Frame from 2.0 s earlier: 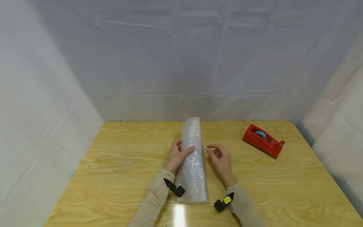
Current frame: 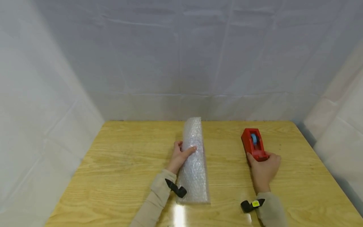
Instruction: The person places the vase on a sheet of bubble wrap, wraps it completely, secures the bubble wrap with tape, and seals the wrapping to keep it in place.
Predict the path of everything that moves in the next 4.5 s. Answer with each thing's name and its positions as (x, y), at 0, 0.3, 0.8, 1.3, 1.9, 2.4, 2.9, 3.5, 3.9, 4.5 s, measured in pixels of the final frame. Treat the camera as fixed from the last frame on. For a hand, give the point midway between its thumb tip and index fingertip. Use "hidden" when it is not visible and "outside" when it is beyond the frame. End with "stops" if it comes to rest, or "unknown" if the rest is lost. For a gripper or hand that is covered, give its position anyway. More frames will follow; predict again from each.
piece of clear tape: hidden hidden hidden hidden (257, 151) (260, 159) stops
right hand: (249, 151) (248, 152) (247, 149) (246, 151) (252, 153) (254, 158) stops

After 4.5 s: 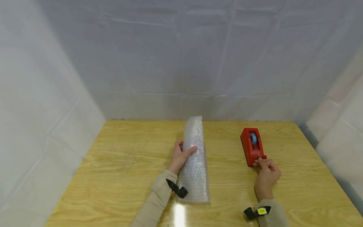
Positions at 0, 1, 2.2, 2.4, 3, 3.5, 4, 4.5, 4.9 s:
piece of clear tape: (259, 160) (257, 160) (217, 140) (209, 143) (200, 148) stops
right hand: (254, 159) (252, 160) (213, 142) (206, 143) (198, 146) (198, 146) (197, 146) (198, 147) (200, 148)

